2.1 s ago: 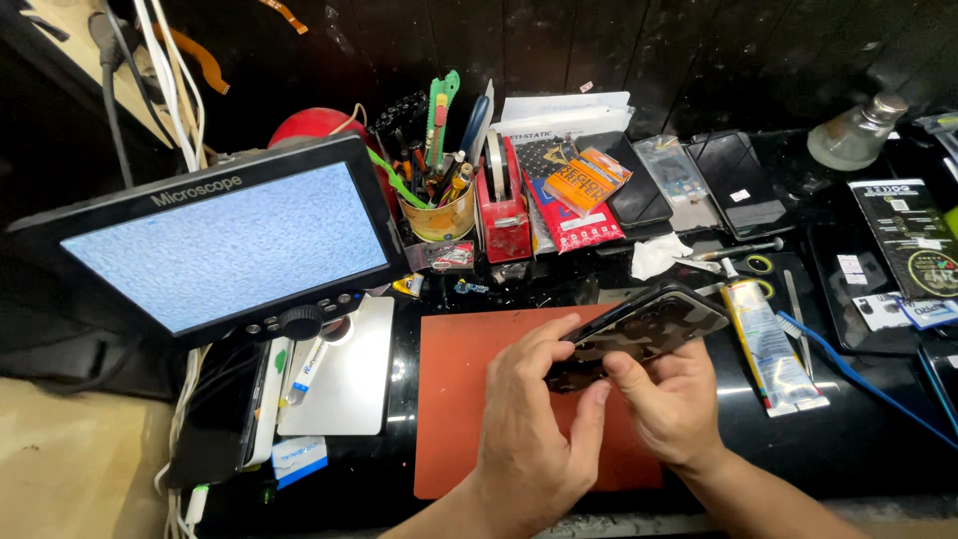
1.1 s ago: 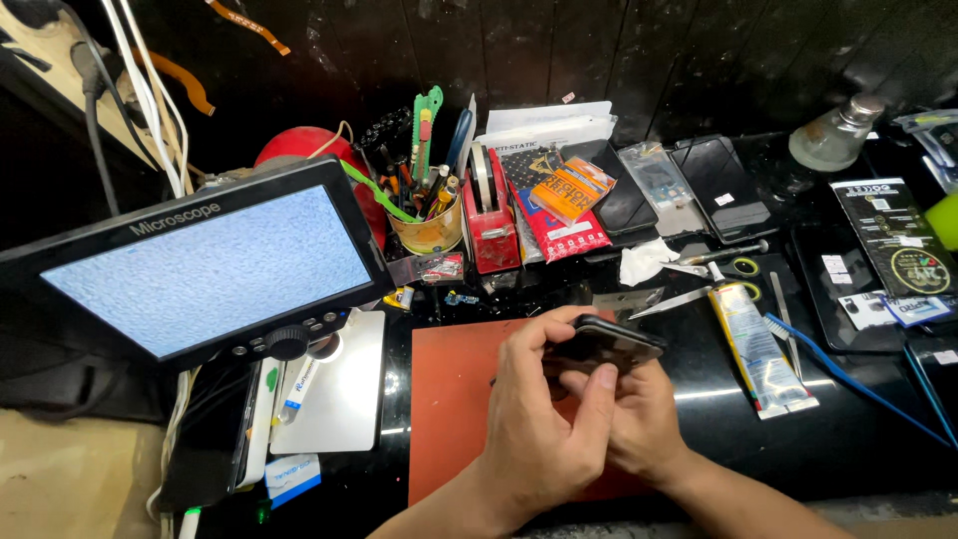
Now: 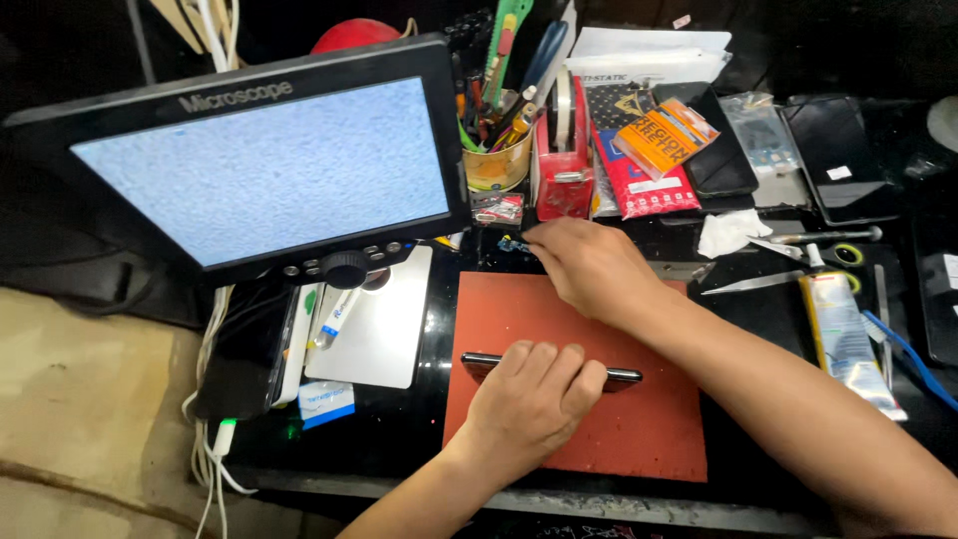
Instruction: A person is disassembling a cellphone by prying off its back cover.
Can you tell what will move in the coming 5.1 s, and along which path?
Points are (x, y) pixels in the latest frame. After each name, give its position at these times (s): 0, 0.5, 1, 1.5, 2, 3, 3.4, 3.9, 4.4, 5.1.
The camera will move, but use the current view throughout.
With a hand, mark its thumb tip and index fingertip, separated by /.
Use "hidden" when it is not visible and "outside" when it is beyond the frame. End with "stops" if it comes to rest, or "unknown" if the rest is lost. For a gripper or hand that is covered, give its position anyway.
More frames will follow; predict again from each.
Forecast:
razor blade: hidden hidden (596, 233) (615, 369) (609, 367) (628, 353) (609, 291) stops
white ESD pry card: hidden hidden hidden hidden hidden hidden hidden hidden (652, 204) (674, 348)
left hand: (579, 372)/(589, 367) (565, 370)/(585, 363) (592, 364)/(587, 361) (598, 359)/(588, 362) (599, 359)/(588, 361) (591, 362)/(586, 366) (587, 362)/(584, 359) (563, 352)/(573, 359) (566, 358)/(576, 365) (594, 354)/(588, 357)
right hand: (540, 248)/(530, 233) (476, 203)/(463, 185) (604, 238)/(595, 228) (632, 372)/(630, 365) (630, 373)/(620, 368) (633, 357)/(621, 354) (582, 249)/(586, 233) (538, 126)/(567, 158) (652, 208)/(670, 180) (636, 348)/(623, 342)

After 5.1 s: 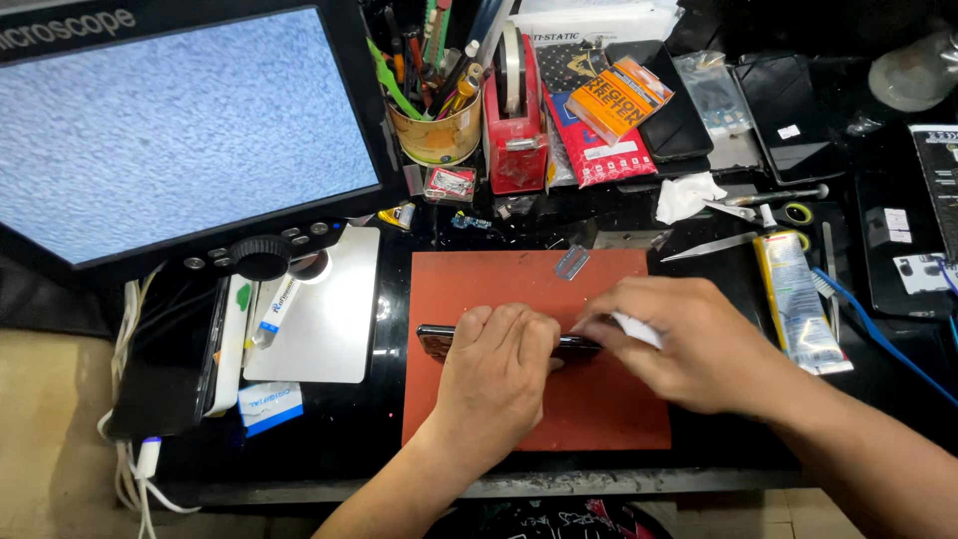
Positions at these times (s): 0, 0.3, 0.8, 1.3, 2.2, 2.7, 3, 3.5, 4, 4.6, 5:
camouflage-backed smartphone: (509, 343) (507, 343) (507, 341) (506, 341) (511, 339) (505, 322) (500, 316) (497, 311) (493, 313) (514, 291) (538, 302)
white ESD pry card: (632, 328) (607, 347) (589, 360) (606, 364) (650, 365) (629, 308) (621, 298) (617, 306) (612, 327) (616, 340) (690, 328)
left hand: (550, 339)/(544, 343) (531, 337)/(543, 345) (514, 345)/(539, 345) (516, 344)/(538, 351) (553, 332)/(544, 346) (560, 372)/(572, 282) (575, 348)/(563, 272) (572, 347)/(564, 261) (570, 348)/(560, 261) (581, 329)/(521, 238) (602, 305)/(536, 297)
right hand: (593, 331)/(580, 325) (610, 352)/(576, 339) (621, 359)/(597, 346) (641, 355)/(618, 351) (614, 351)/(614, 348) (599, 308)/(595, 318) (594, 301)/(586, 309) (590, 309)/(583, 314) (583, 330)/(574, 334) (585, 348)/(591, 354) (638, 309)/(634, 301)

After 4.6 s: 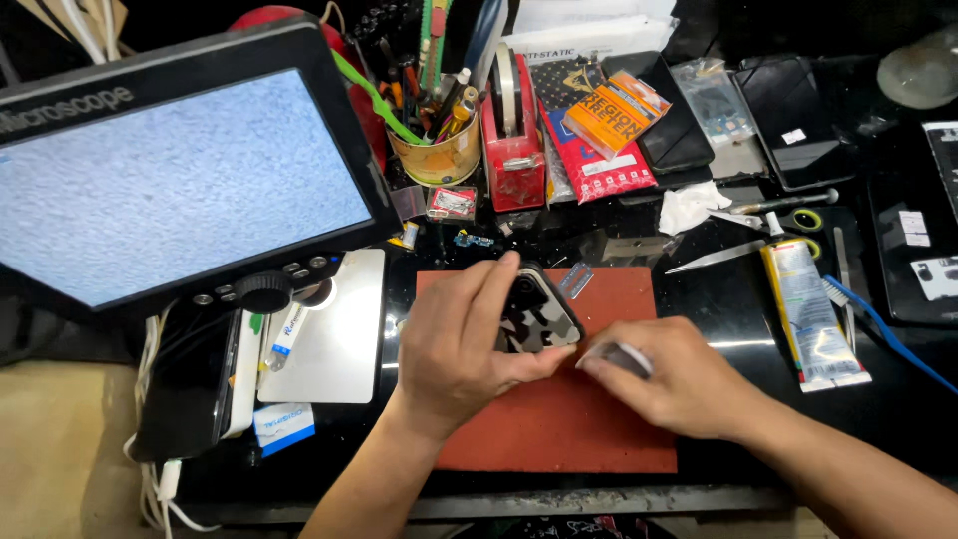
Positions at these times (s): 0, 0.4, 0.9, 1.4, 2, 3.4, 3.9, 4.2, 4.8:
camouflage-backed smartphone: (509, 314) (532, 326) (525, 324) (523, 330) (496, 336) (496, 339) (483, 335) (483, 292) (549, 255)
white ESD pry card: (618, 356) (682, 350) (644, 355) (627, 364) (590, 360) (568, 370) (562, 372) (572, 344) (608, 323)
left hand: (576, 350)/(514, 263) (598, 325)/(527, 322) (574, 320)/(524, 320) (557, 330)/(525, 322) (518, 349)/(494, 327) (511, 351)/(493, 325) (504, 358)/(457, 279) (492, 314)/(471, 292) (549, 270)/(537, 250)
right hand: (587, 365)/(594, 370) (630, 332)/(625, 323) (605, 337)/(600, 322) (596, 337)/(587, 334) (552, 343)/(552, 338) (540, 359)/(536, 352) (534, 367)/(525, 358) (546, 347)/(536, 347) (576, 336)/(570, 342)

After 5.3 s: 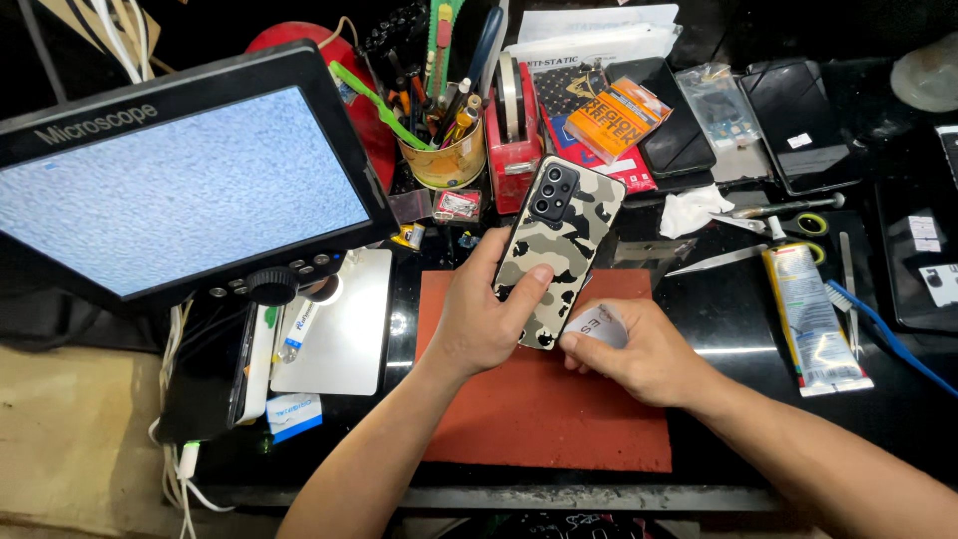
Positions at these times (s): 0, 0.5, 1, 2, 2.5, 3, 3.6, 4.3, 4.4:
camouflage-backed smartphone: (554, 252) (558, 239) (557, 211) (517, 225) (523, 228) (533, 221) (518, 226) (536, 239) (533, 239)
white ESD pry card: (596, 326) (599, 327) (628, 303) (637, 305) (624, 323) (610, 329) (612, 337) (635, 326) (639, 322)
left hand: (547, 263)/(541, 246) (555, 252)/(544, 233) (584, 233)/(561, 209) (524, 240)/(513, 210) (529, 237)/(532, 209) (495, 251)/(571, 200) (509, 263)/(505, 211) (531, 267)/(501, 222) (539, 270)/(496, 216)
right hand: (568, 340)/(563, 347) (568, 331)/(566, 343) (594, 305)/(592, 316) (603, 285)/(599, 302) (586, 308)/(580, 330) (581, 320)/(577, 340) (582, 325)/(579, 346) (593, 311)/(594, 317) (598, 305)/(600, 315)

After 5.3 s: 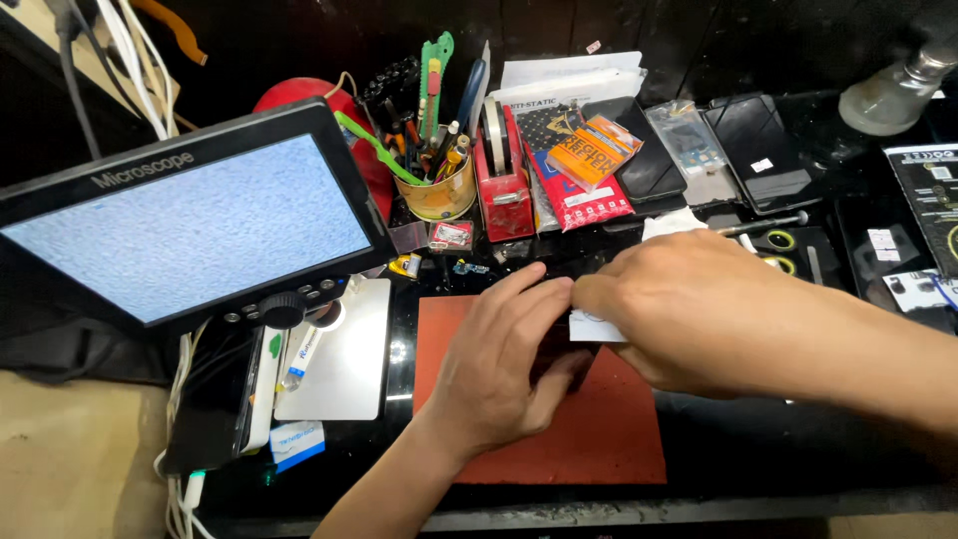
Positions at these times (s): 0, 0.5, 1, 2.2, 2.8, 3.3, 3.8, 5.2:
camouflage-backed smartphone: (557, 352) (567, 343) (570, 338) (562, 339) (567, 334) (564, 334) (540, 330) (481, 277)
white ESD pry card: (596, 325) (670, 345) (652, 362) (635, 387) (640, 380) (642, 368) (642, 347) (603, 332)
left hand: (581, 345)/(565, 299) (571, 338)/(563, 317) (578, 338)/(566, 331) (565, 332)/(559, 333) (572, 333)/(563, 334) (568, 322)/(563, 322) (546, 302)/(528, 300) (479, 257)/(435, 206)
right hand: (626, 330)/(624, 319) (629, 335)/(627, 324) (612, 345)/(616, 341) (597, 376)/(591, 370) (607, 355)/(610, 352) (607, 357)/(609, 353) (614, 343)/(609, 339) (569, 333)/(572, 352)

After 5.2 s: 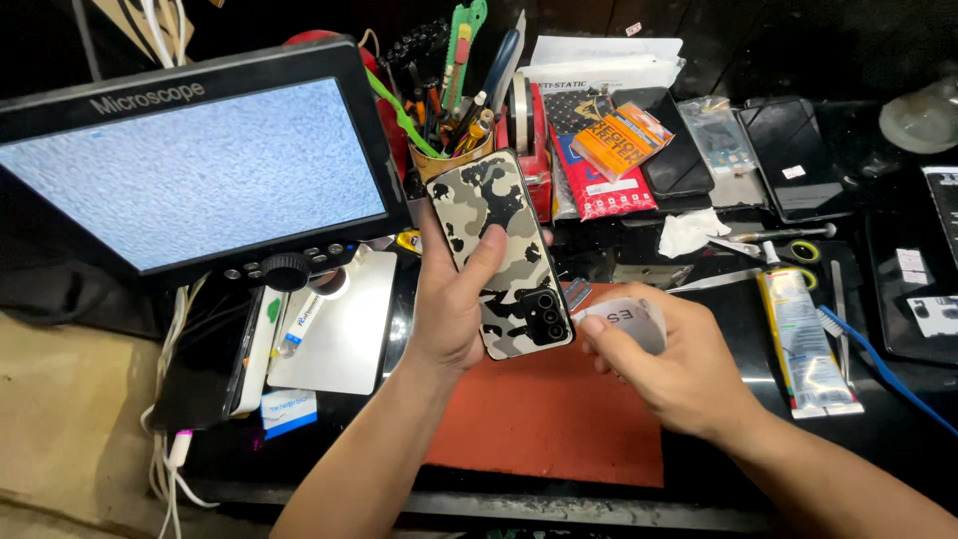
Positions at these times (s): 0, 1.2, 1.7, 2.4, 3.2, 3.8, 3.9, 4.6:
camouflage-backed smartphone: (500, 255) (492, 264) (478, 258) (477, 257) (528, 338) (517, 335) (516, 334) (503, 348)
white ESD pry card: (623, 323) (592, 319) (597, 329) (604, 323) (624, 366) (612, 371) stops
left hand: (502, 232)/(458, 175) (495, 245)/(455, 186) (469, 233)/(443, 191) (465, 236)/(428, 190) (511, 331)/(492, 335) (521, 412)/(522, 377) (519, 412)/(522, 379) (480, 388)/(495, 383)
right hand: (587, 322)/(588, 342) (563, 315)/(567, 330) (566, 331)/(567, 341) (576, 319)/(575, 329) (580, 387)/(589, 374) (577, 382)/(570, 372) (577, 381)/(570, 373) (569, 379)/(559, 381)

